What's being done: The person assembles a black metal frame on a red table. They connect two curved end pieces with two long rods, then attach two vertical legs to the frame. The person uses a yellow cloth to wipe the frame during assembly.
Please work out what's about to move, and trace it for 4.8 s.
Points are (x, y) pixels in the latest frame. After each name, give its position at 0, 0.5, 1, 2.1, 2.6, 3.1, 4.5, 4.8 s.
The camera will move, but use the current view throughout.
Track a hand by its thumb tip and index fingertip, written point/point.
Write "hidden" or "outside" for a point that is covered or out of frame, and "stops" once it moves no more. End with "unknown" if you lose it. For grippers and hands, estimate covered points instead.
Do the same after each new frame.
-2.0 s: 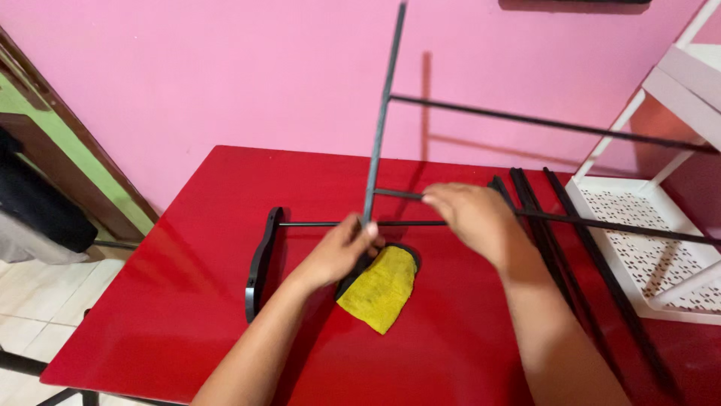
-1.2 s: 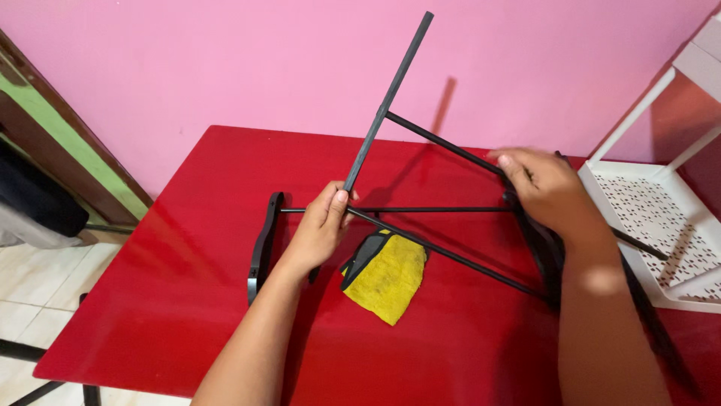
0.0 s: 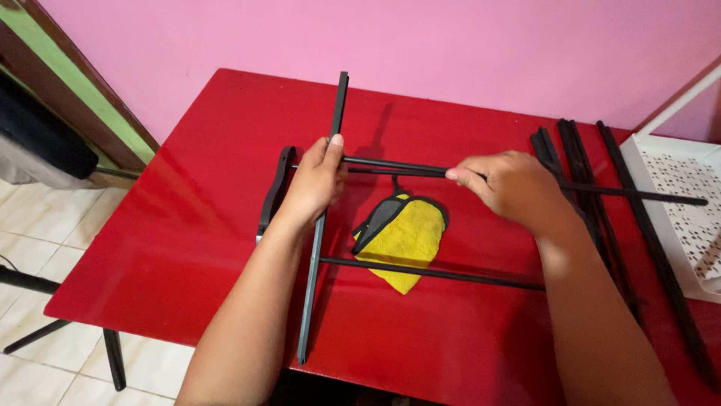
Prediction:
black square bar: (321, 214) (318, 220) (320, 214) (318, 205) (330, 206) (400, 137) (403, 117) (398, 115)
thin black round rod: (522, 180) (530, 174) (535, 182) (666, 235) (644, 237) stops
thin black round rod: (479, 279) (481, 276) (470, 290) (470, 253) (483, 227) (560, 202) (552, 233) (562, 220)
left hand: (340, 135)/(340, 158) (334, 139)/(340, 161) (340, 143)/(345, 163) (325, 129)/(333, 150) (318, 129)/(335, 146) (384, 151)/(406, 165) (384, 163)/(384, 168) (382, 159)/(386, 176)
right hand: (451, 175)/(461, 177) (445, 175)/(458, 165) (455, 181)/(466, 181) (645, 166)/(670, 136) (455, 212)/(442, 202) (447, 172)/(451, 165) (442, 177)/(442, 186) (439, 171)/(449, 171)

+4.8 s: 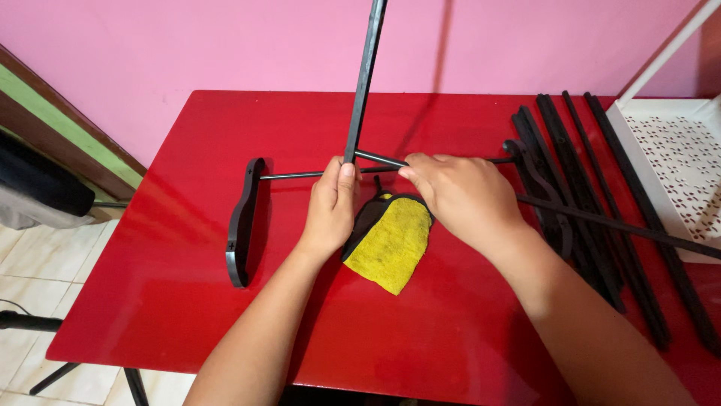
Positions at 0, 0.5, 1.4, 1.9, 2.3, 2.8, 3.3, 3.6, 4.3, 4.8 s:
black square bar: (357, 118) (359, 121) (369, 126) (347, 119) (347, 118) (334, 114) (267, 116) (268, 113) (353, 119) (516, 161)
thin black round rod: (535, 202) (536, 197) (525, 240) (524, 227) (532, 198) (522, 192) (498, 138) (570, 100) (679, 149) (625, 204)
left hand: (348, 165)/(356, 181) (347, 164)/(362, 184) (351, 176)/(356, 178) (338, 167)/(345, 181) (340, 162)/(352, 181) (331, 158)/(344, 172) (273, 145)/(298, 160) (271, 147)/(296, 161) (335, 165)/(349, 182) (401, 209)/(391, 193)
right hand: (403, 171)/(416, 169) (406, 178)/(412, 159) (416, 182)/(416, 213) (396, 178)/(395, 174) (402, 176)/(414, 160) (407, 167)/(409, 150) (479, 146)/(493, 134) (563, 117)/(562, 97) (672, 145)/(664, 125) (613, 101)/(637, 38)

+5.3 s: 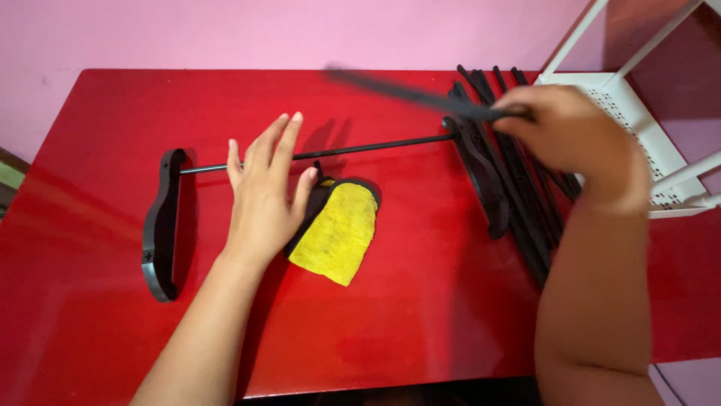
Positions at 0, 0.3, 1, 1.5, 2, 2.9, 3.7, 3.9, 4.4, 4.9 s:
black square bar: (434, 100) (532, 132) (495, 164) stops
thin black round rod: (319, 153) (319, 153) (312, 153) (200, 185) (151, 266) (120, 279) (134, 278) (130, 276) (147, 265) (181, 253)
black curved plastic end piece: (162, 223) (162, 223) (145, 228) outside outside outside outside outside outside outside
black curved plastic end piece: (482, 175) (482, 175) (482, 175) (414, 177) (349, 246) (357, 244) (405, 192) (416, 168) (383, 152) (346, 117)
yellow and gray cloth: (335, 229) (335, 229) (335, 229) (335, 229) (335, 229) (335, 229) (335, 229) (337, 269) (340, 274) (347, 279)
left hand: (313, 175)/(295, 118) (280, 167)/(270, 134) (267, 164)/(262, 152) (305, 164)/(288, 143) (328, 196)/(329, 183) (328, 199)/(327, 191) (342, 203)/(329, 201) (358, 219)/(345, 214) (375, 232)/(365, 227) (386, 242)/(374, 237)
right hand: (501, 128)/(494, 116) (535, 146)/(532, 130) (455, 146)/(458, 125) (401, 135)/(402, 83) (349, 194)/(341, 147) (344, 195)/(327, 164) (390, 154)/(393, 109) (415, 134)/(432, 90) (409, 118)/(429, 95) (398, 132)/(401, 118)

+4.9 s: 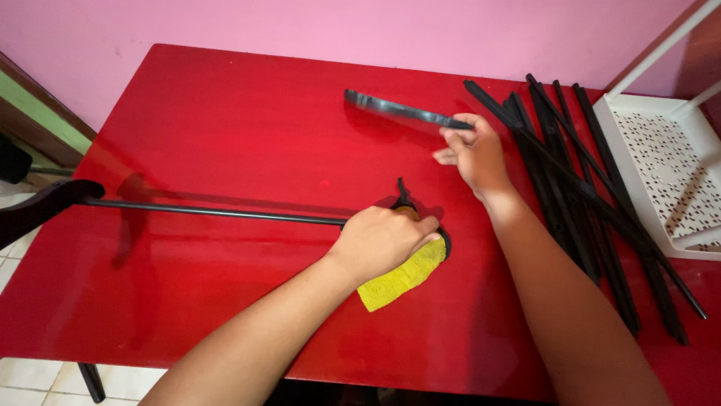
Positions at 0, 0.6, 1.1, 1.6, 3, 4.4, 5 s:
thin black round rod: (259, 215) (289, 201) (311, 175) (353, 128) (482, 100) (580, 164) (562, 178)
black curved plastic end piece: (22, 217) (47, 172) (122, 117) (203, 8) (249, 83) (370, 155) (351, 120)
black curved plastic end piece: (406, 112) (413, 118) (430, 108) stops
left hand: (433, 238)/(420, 232) (447, 263)/(431, 253) (438, 269)/(455, 266) (448, 252)/(486, 240) (243, 87)/(260, 112) (367, 146)/(370, 180) (353, 127)/(342, 124)
right hand: (450, 133)/(454, 120) (443, 151)/(451, 136) (364, 210)/(347, 204) (398, 182)/(381, 154) (536, 111)/(539, 123) (441, 133)/(452, 115) (432, 103)/(423, 130)

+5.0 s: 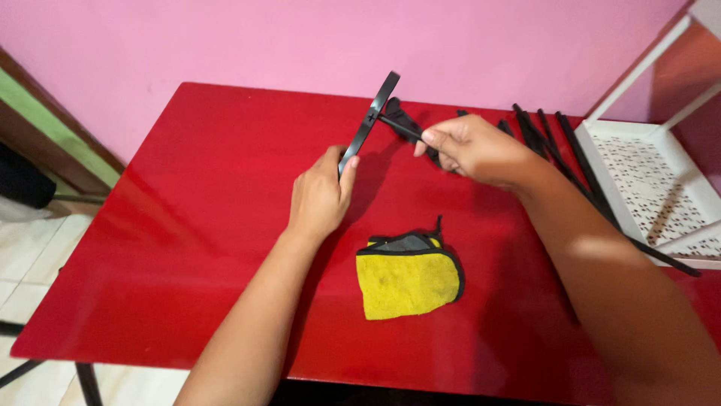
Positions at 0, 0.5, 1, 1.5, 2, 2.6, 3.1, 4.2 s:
thin black round rod: (535, 194) (547, 213) (589, 184) (595, 215) stops
black curved plastic end piece: (354, 149) (344, 136) (336, 156) (327, 160) (352, 179) (388, 203) (393, 208) (410, 211)
yellow and gray cloth: (407, 276) (407, 276) (407, 276) (407, 276) (412, 255) (465, 191) (435, 199) (400, 224)
left hand: (356, 155)/(346, 152) (346, 148)/(332, 155) (343, 165)/(325, 148) (325, 167)/(314, 147) (337, 171)/(340, 167) (373, 194)/(383, 192) (384, 197)/(393, 194) (382, 186)/(400, 202)
right hand: (425, 133)/(418, 157) (428, 152)/(426, 166) (553, 145)/(552, 107) (519, 180)/(517, 156) (429, 256)/(406, 243) (470, 205)/(464, 180) (442, 225)/(430, 202) (406, 252)/(387, 224)

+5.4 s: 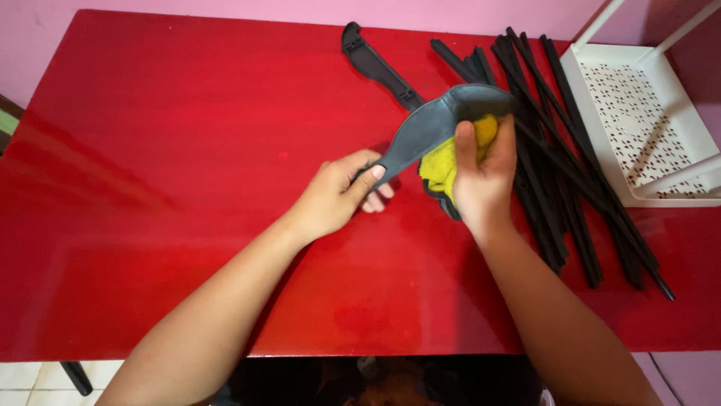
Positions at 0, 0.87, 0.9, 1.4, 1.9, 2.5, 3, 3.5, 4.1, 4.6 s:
thin black round rod: (576, 150) (576, 150) (576, 150) (576, 150) (576, 150) (576, 150) (581, 154) (571, 127) (517, 139) (504, 146)
black curved plastic end piece: (422, 130) (386, 134) (386, 133) (384, 143) (384, 140) (304, 66) (307, 65) (305, 66) (254, 35) (275, 49)
yellow and gray cloth: (453, 161) (398, 131) (391, 139) (392, 148) (398, 141) (424, 175) stops
left hand: (379, 168)/(390, 174) (349, 134)/(369, 187) (349, 134)/(368, 186) (362, 135)/(363, 176) (367, 145)/(368, 172) (311, 109)/(315, 108) (310, 112)/(317, 114) (313, 118)/(314, 113) (287, 99)/(276, 71) (301, 111)/(281, 98)
right hand: (464, 125)/(477, 106) (399, 170)/(385, 137) (396, 173)/(382, 140) (407, 173)/(390, 143) (418, 165)/(402, 124) (449, 155)/(439, 126) (563, 147)/(572, 136) (552, 110)/(557, 94) (490, 134)/(485, 117) (473, 139)/(475, 123)

